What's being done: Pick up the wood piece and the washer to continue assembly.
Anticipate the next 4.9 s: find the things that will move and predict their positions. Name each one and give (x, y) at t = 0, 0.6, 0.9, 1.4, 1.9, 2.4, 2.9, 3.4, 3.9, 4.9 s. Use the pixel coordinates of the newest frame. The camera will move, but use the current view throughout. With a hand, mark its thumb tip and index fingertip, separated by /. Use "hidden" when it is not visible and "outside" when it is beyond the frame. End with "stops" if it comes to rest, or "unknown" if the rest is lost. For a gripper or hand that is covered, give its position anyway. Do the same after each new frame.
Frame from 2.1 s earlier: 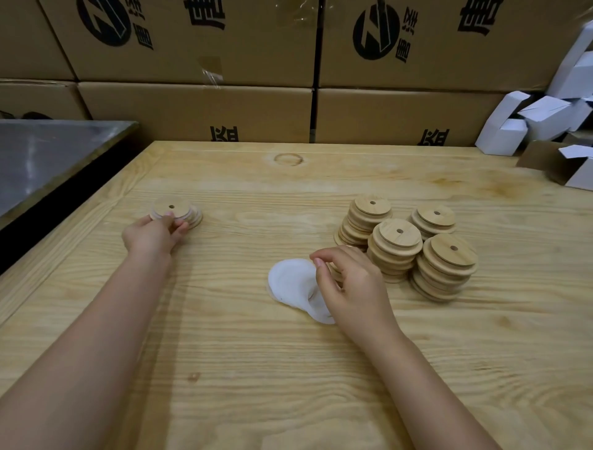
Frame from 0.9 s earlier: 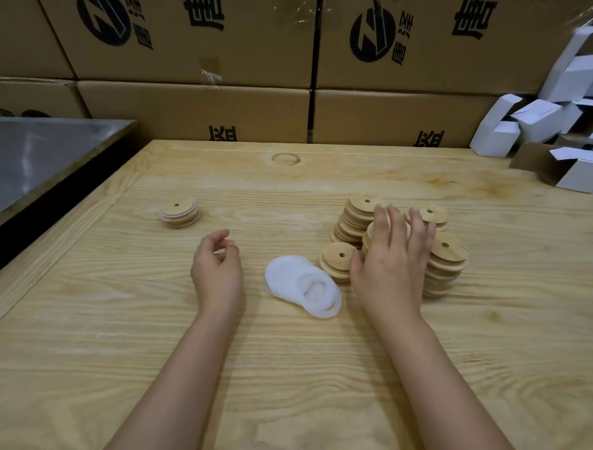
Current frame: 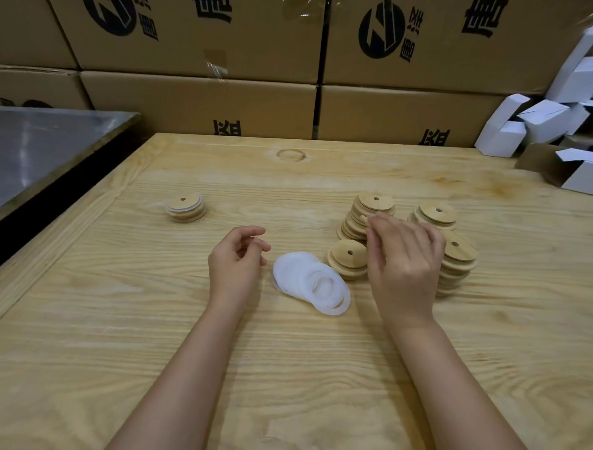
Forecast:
round wooden lid: (389, 228) (306, 244) (301, 243) (301, 242) (306, 244) (315, 257) stops
white silicone washer: hidden hidden hidden (321, 283) (313, 263) (317, 260) (315, 262) (312, 262) (311, 262) (311, 255)
left hand: (253, 243)/(264, 231) (291, 238)/(304, 229) (290, 240)/(288, 216) (290, 240)/(295, 222) (296, 244)/(299, 231) (308, 244)/(307, 243) (296, 245)/(299, 246) (298, 245)/(293, 244) (296, 242)/(291, 242) (295, 248)/(290, 248)
right hand: (378, 225)/(376, 219) (293, 266)/(287, 260) (332, 270)/(324, 264) (328, 279)/(326, 274) (328, 251)/(328, 252) (331, 245)/(331, 243) (333, 247)/(332, 245) (331, 249)/(329, 246) (331, 249)/(327, 249) (336, 243)/(332, 244)

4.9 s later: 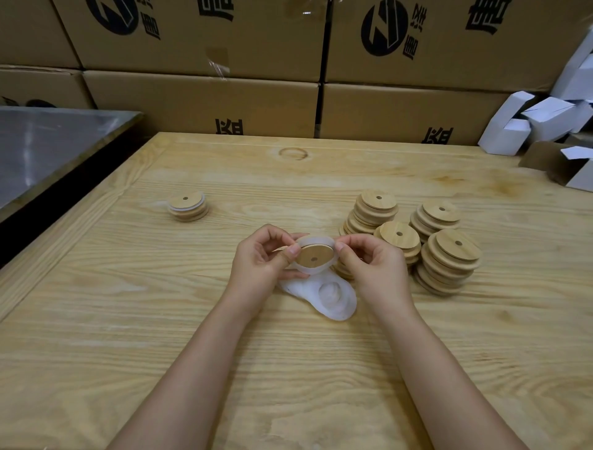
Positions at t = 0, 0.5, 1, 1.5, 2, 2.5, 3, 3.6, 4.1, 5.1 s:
round wooden lid: (314, 256) (312, 256) (317, 255) (310, 248) (308, 242) (302, 239) (316, 249) (308, 241) (315, 243) (308, 251)
white silicone washer: (314, 254) (313, 256) (317, 254) (310, 248) (309, 242) (303, 238) (316, 249) (309, 241) (315, 242) (307, 250)
left hand: (298, 247)/(293, 248) (294, 244)/(292, 245) (303, 250)/(308, 234) (290, 240)/(287, 233) (290, 240)/(292, 220) (282, 235)/(287, 221) (303, 254)/(306, 241) (294, 247)/(300, 234) (310, 258)/(297, 243) (310, 263)/(306, 244)

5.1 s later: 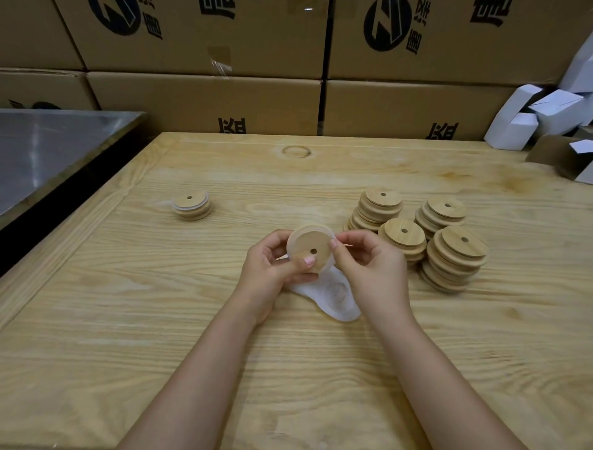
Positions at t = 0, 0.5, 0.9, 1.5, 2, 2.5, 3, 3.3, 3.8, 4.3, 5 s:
round wooden lid: (312, 249) (307, 245) (315, 252) (309, 246) (309, 245) (306, 249) (295, 254) (291, 259) (292, 261) (295, 261) (298, 262)
white silicone washer: (311, 248) (309, 245) (315, 251) (312, 245) (311, 243) (309, 251) (296, 255) (291, 260) (292, 262) (295, 261) (298, 263)
left hand: (314, 261)/(310, 241) (310, 256)/(306, 235) (318, 266)/(309, 246) (312, 254)/(309, 240) (311, 254)/(306, 242) (302, 246)/(307, 234) (292, 245)/(306, 250) (291, 249)/(310, 251) (290, 251)/(303, 259) (292, 254)/(302, 262) (295, 255)/(309, 257)
right hand: (331, 240)/(332, 239) (334, 238)/(331, 239) (334, 238)/(335, 238) (338, 239)/(336, 239) (333, 237)/(332, 246) (333, 250)/(331, 259) (333, 258)/(323, 250) (336, 256)/(321, 253) (327, 254)/(321, 256) stops

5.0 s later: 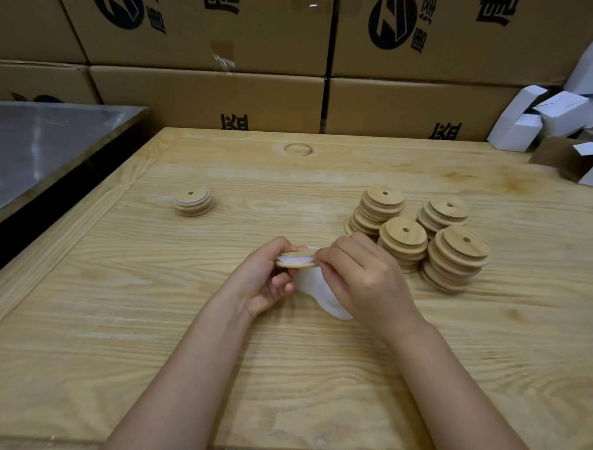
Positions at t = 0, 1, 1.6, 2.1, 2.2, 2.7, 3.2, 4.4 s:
round wooden lid: (298, 259) (301, 255) (302, 255) (313, 244) (314, 244) (315, 242) (309, 247) (335, 246)
white silicone washer: (298, 260) (301, 255) (302, 256) (313, 244) (314, 243) (315, 241) (309, 249) (335, 246)
left hand: (295, 252)/(310, 254) (298, 241)/(306, 247) (298, 240)/(307, 240) (310, 241)/(311, 216) (311, 245)/(307, 212) (309, 252)/(302, 234) (309, 257)/(312, 241) (314, 244)/(312, 246)
right hand: (328, 248)/(325, 255) (335, 249)/(326, 254) (337, 248)/(332, 252) (348, 230)/(345, 229) (348, 229)/(346, 228) (344, 237)/(341, 239) (328, 249)/(327, 247) (351, 233)/(352, 230)

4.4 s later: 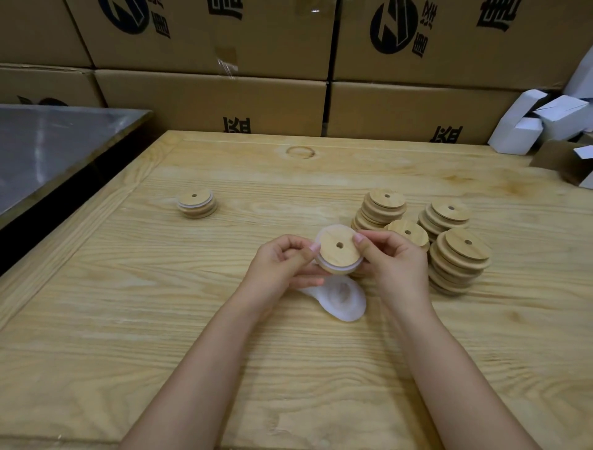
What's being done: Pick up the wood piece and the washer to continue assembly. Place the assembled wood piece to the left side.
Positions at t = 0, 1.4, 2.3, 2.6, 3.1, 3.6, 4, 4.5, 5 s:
round wooden lid: (338, 249) (193, 190) stops
white silicone washer: (338, 249) (192, 191) stops
round wooden lid: hidden (355, 251) (323, 245) (310, 240) (310, 237) (318, 244) (327, 251) stops
white silicone washer: hidden hidden hidden hidden (332, 277) (328, 256) (329, 250) (330, 254) (331, 257)
left hand: (317, 246)/(315, 248) (204, 198)/(211, 190) (302, 222)/(316, 222) (295, 227)/(299, 218) (298, 229)/(302, 218) (320, 242)/(317, 231) (321, 240)/(320, 238) (318, 242)/(315, 243) (318, 240)/(318, 243)
right hand: (354, 235)/(354, 232) (337, 264)/(344, 237) (335, 255)/(328, 239) (343, 266)/(332, 239) (338, 277)/(330, 268) (340, 246)/(340, 245) (344, 239)/(346, 237) (346, 241)/(343, 239) (346, 239)/(343, 242)

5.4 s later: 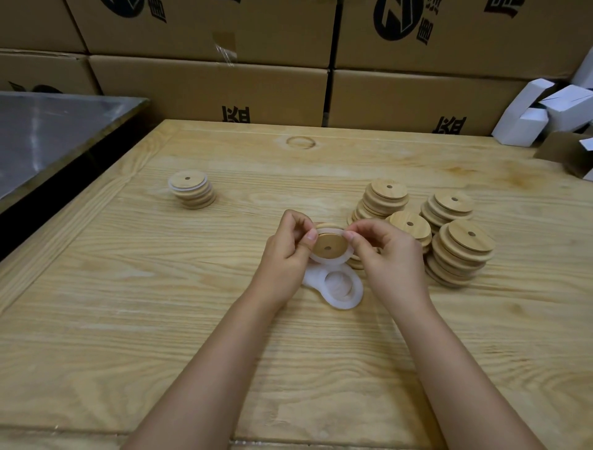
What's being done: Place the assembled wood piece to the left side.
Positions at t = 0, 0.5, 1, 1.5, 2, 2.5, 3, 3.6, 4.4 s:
round wooden lid: (328, 244) (327, 244) (329, 240) (324, 231) (321, 225) (324, 230) (319, 226) (326, 237) (316, 231)
white silicone washer: (330, 246) (329, 247) (330, 242) (325, 232) (322, 226) (325, 233) (321, 228) (326, 238) (317, 233)
left hand: (316, 231)/(314, 231) (313, 230)/(309, 232) (316, 232)/(321, 217) (307, 225)/(301, 220) (302, 222)/(306, 205) (312, 233)/(311, 217) (304, 230)/(303, 214) (317, 233)/(316, 226) (305, 230)/(307, 217)

